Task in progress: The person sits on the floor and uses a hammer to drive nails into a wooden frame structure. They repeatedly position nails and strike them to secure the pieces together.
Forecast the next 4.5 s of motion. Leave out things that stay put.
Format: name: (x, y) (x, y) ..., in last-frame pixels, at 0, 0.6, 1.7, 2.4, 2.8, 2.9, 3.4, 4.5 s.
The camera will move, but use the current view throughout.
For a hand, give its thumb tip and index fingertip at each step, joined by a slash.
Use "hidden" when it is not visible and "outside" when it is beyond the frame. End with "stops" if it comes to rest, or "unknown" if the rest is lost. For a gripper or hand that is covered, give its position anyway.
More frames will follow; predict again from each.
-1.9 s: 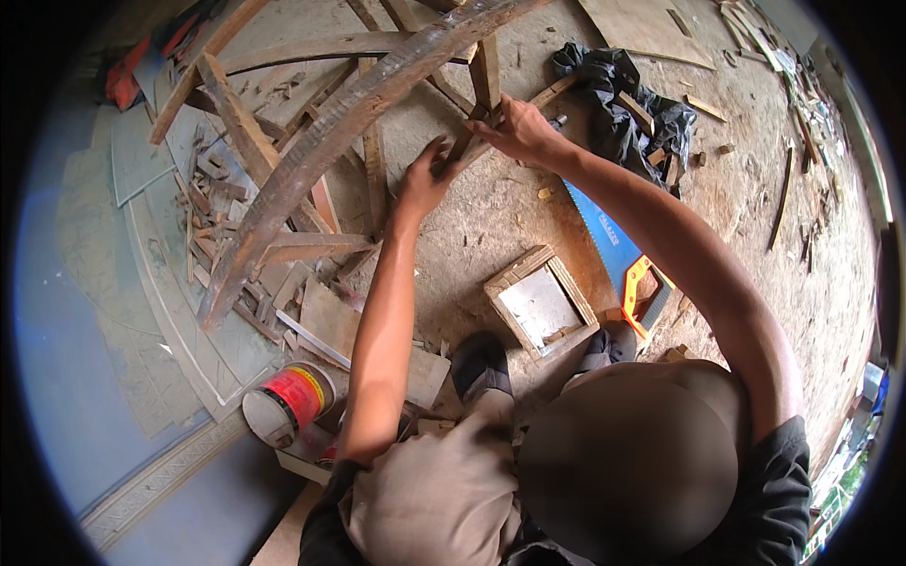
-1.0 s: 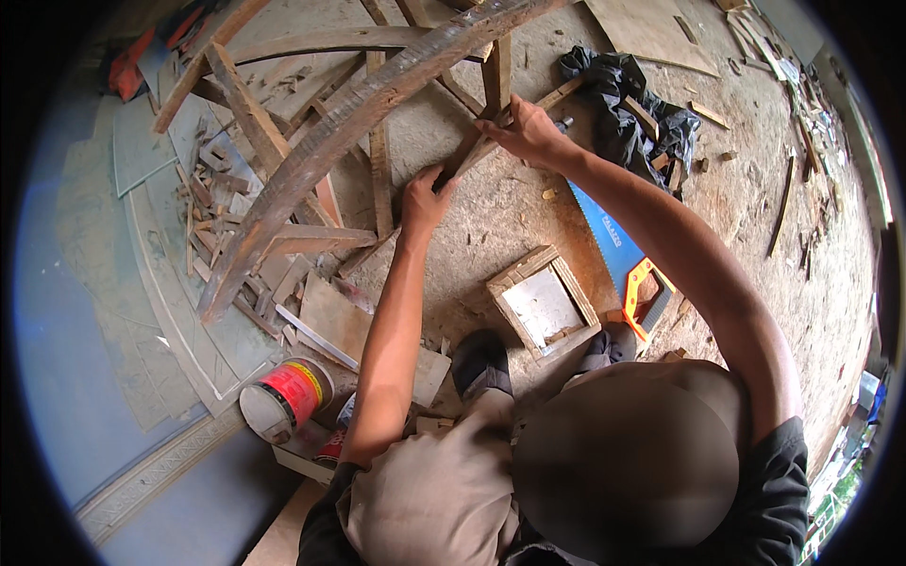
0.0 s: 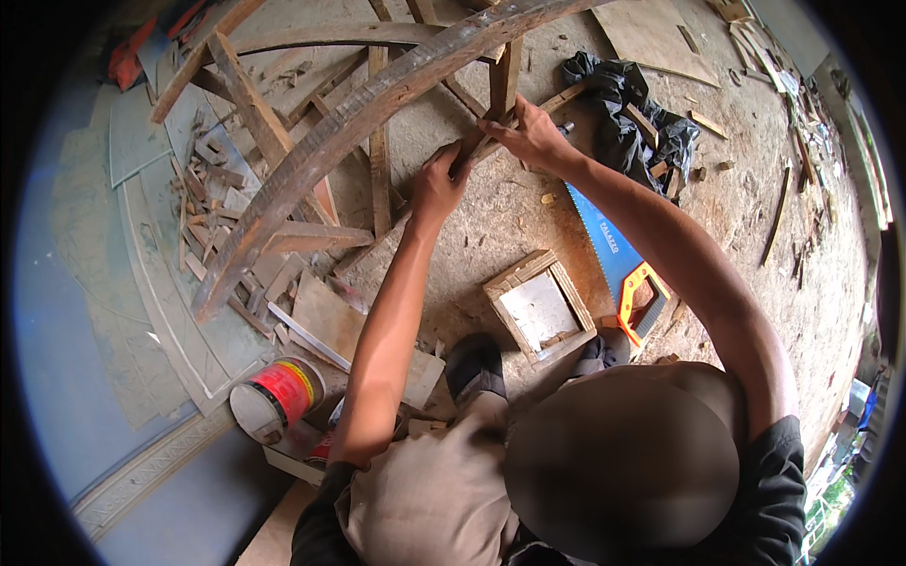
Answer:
black plastic bag: (633, 120) (633, 120) (633, 120) (633, 120) (633, 120) (633, 120) (638, 145) (630, 146)
left hand: (473, 161)/(465, 145) (473, 159)/(462, 141) (437, 180)/(437, 170) (491, 218)/(495, 212) (508, 222)/(520, 215) (524, 220)/(538, 211) (550, 193)/(559, 187) (559, 197)/(566, 188)
right hand: (482, 126)/(503, 109) (487, 156)/(507, 123) (581, 194)/(591, 189) (670, 157)/(669, 153) (667, 144)/(668, 143) (664, 135)/(665, 132) (628, 96)/(623, 91) (602, 104)/(598, 97)

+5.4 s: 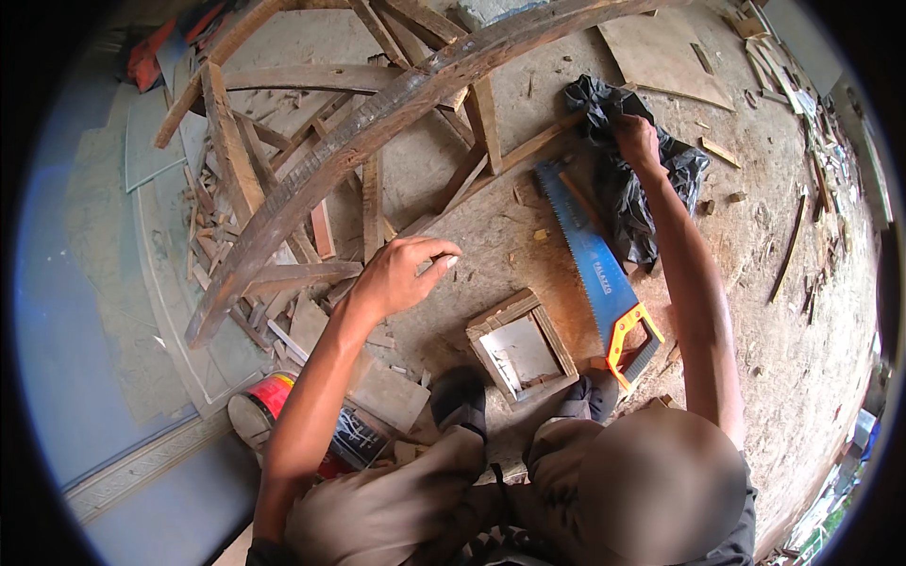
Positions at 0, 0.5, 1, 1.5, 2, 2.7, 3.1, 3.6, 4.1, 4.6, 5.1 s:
claw hammer with wooden handle: (576, 197) (576, 197) (576, 197) (576, 197) (576, 197) (583, 197) (581, 191) (611, 161) (674, 151) (509, 219) (494, 204)
black plastic bag: (634, 173) (641, 166) (634, 152) stops
small metal nail: hidden hidden hidden (534, 215) (534, 217) (444, 265) (419, 284) (429, 265) (375, 309) (430, 210) (444, 200)
left hand: (454, 262)/(458, 249) (472, 260)/(474, 249) (485, 231)/(488, 218) (529, 223)/(535, 201) (524, 220)/(526, 213) (445, 273)/(443, 268) (422, 292)/(419, 284) (435, 268)/(431, 262) (381, 321)/(373, 311) (434, 210)/(428, 205) (443, 203)/(440, 200)
right hand: (616, 123)/(616, 123) (621, 117)/(622, 118) (632, 111)/(625, 119) (550, 207)/(535, 224) (640, 226)/(632, 230) (604, 224)/(607, 212) (601, 222)/(602, 202) (632, 174)/(646, 165) (671, 193)/(682, 193) (539, 243)/(559, 241) (522, 234)/(543, 232)

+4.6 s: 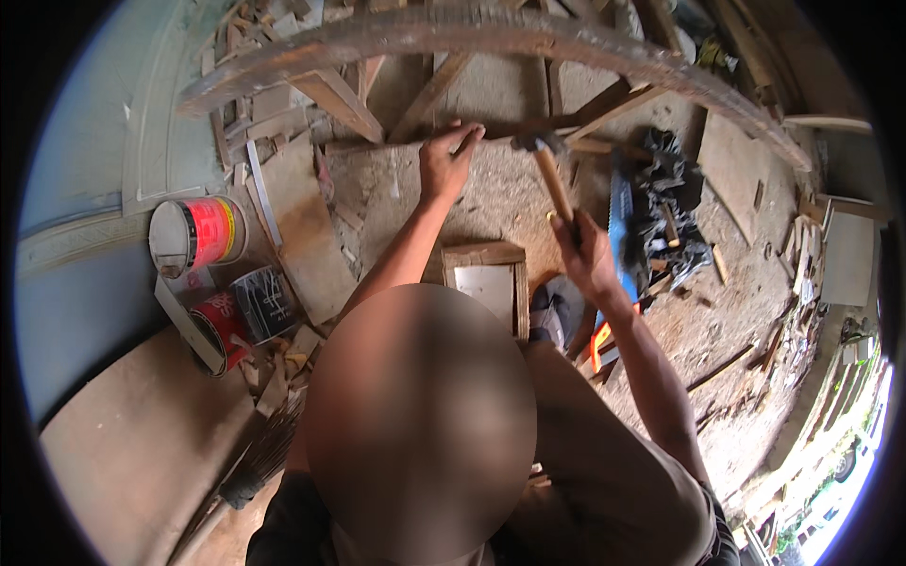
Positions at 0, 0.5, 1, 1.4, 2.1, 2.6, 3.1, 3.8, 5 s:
short dark wooden strip: (527, 127) (520, 125) (530, 110) (541, 106) (539, 127) (540, 127) (527, 128) stops
claw hammer with wooden handle: (553, 184) (551, 163) (559, 162) (575, 212) (573, 214) (569, 215) (567, 216) (561, 208) (551, 209)
left hand: (485, 132)/(481, 124) (494, 132)/(492, 127) (499, 124)/(496, 118) (532, 125)/(531, 119) (527, 146)/(529, 139) (530, 150)/(531, 141) (487, 127)/(485, 123) (489, 151)/(491, 142) (486, 156)/(498, 142)
right hand: (558, 219)/(572, 230) (551, 203)/(565, 214) (556, 202)/(569, 209) (569, 242)/(577, 244) (565, 245)/(573, 250) (563, 246)/(571, 251) (562, 248)/(568, 249) (557, 242)/(565, 244) (548, 241)/(558, 246)

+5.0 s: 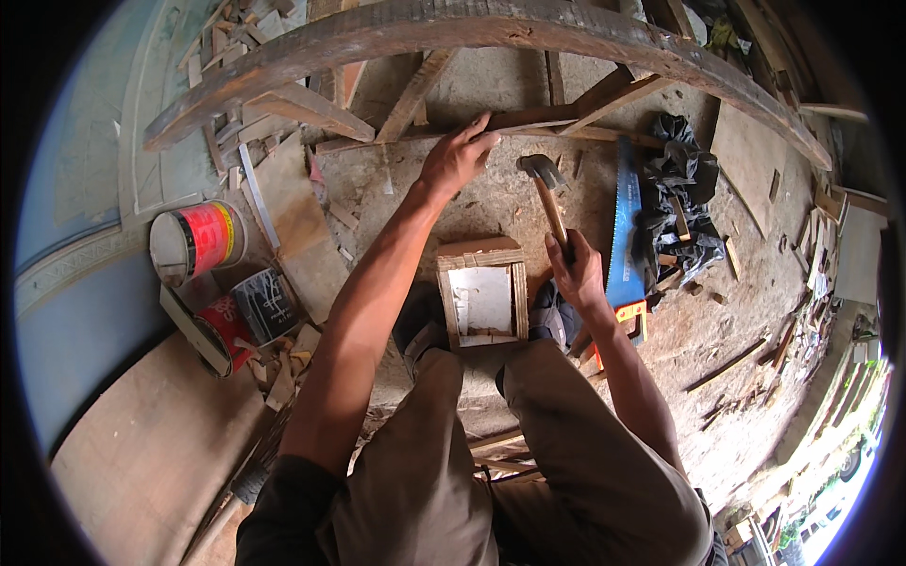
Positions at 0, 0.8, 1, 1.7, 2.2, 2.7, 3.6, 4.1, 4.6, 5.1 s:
small metal nail: hidden hidden (466, 125) (549, 193) (564, 194) (558, 195) (556, 195) (557, 189) (540, 189) (476, 116)
left hand: (482, 148)/(494, 132) (459, 120)/(453, 116) (466, 131)/(459, 124) (546, 205)/(550, 165) (519, 132)/(510, 108) (527, 134)/(522, 111) (515, 135)/(516, 107) (498, 132)/(490, 105) (536, 206)/(537, 194) (479, 119)/(475, 111)
right hand: (548, 240)/(560, 243) (552, 227)/(563, 227) (555, 234)/(566, 233) (555, 195)/(551, 191) (567, 197)/(567, 199) (559, 202)/(560, 200) (556, 200)/(558, 199) (555, 196)/(559, 193) (544, 199)/(551, 192) (561, 217)/(570, 210)

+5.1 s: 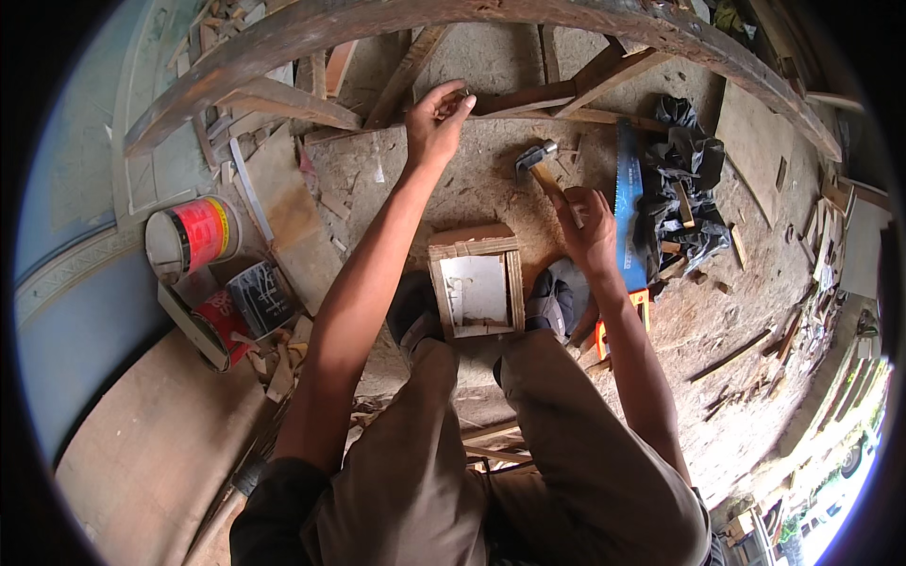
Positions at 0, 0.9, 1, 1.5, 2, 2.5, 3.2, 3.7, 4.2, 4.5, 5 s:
short dark wooden strip: (521, 99) (517, 95) (517, 94) (524, 92) (522, 92) (521, 94) (528, 93) (527, 92) (521, 87) (541, 96) (511, 97)
claw hammer with wooden handle: (548, 184) (549, 179) (549, 179) (523, 142) (516, 127) (516, 127) (531, 137) (527, 142) (551, 143) (544, 144) (541, 130)
small metal nail: (469, 96) (483, 105) (483, 105) (480, 108) (483, 108) (485, 107) hidden hidden hidden hidden hidden
left hand: (471, 99)/(467, 91) (482, 108)/(480, 100) (482, 108)/(480, 100) (480, 109)/(478, 101) (482, 110)/(479, 103) (481, 109)/(479, 103) (489, 115)/(482, 101) (485, 115)/(479, 99) (511, 112)/(499, 80) (511, 113)/(507, 90) (507, 115)/(497, 95)
right hand: (560, 199)/(569, 191) (558, 206)/(568, 192) (557, 206)/(568, 192) (533, 175)/(540, 162) (529, 156)/(537, 141) (527, 155)/(536, 138) (543, 165)/(550, 151) (539, 169)/(547, 155) (558, 173)/(564, 160) (554, 174)/(559, 160) (551, 159)/(556, 147)

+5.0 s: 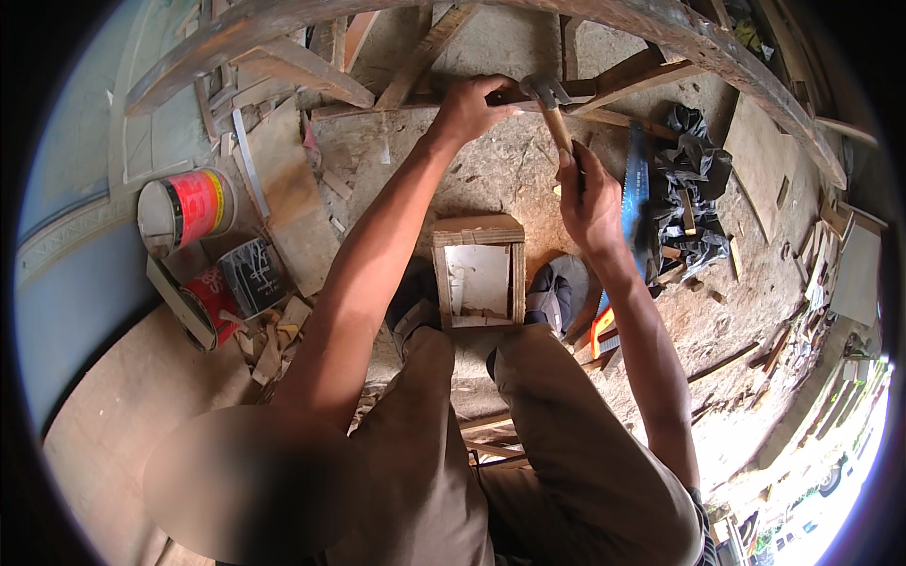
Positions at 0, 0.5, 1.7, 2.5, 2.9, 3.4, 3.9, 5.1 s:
short dark wooden strip: (529, 93) (550, 93) (551, 96) (569, 93) (554, 91) (560, 95) (555, 105) (540, 100)
claw hammer with wooden handle: (558, 129) (540, 121) (531, 127) (641, 178) (637, 185) (626, 186) (643, 177) (604, 195)
left hand: (522, 111)/(513, 90) (518, 110)/(512, 90) (513, 103)/(515, 94) (570, 102)/(573, 85) (552, 103)/(557, 81) (565, 106)/(571, 82) (552, 112)/(574, 82) (510, 115)/(494, 89)
right hand: (566, 159)/(571, 147) (549, 156)/(558, 132) (541, 159)/(550, 133) (620, 207)/(624, 192) (618, 210)/(628, 198) (609, 208)/(621, 197) (618, 207)/(628, 193) (585, 218)/(602, 203)

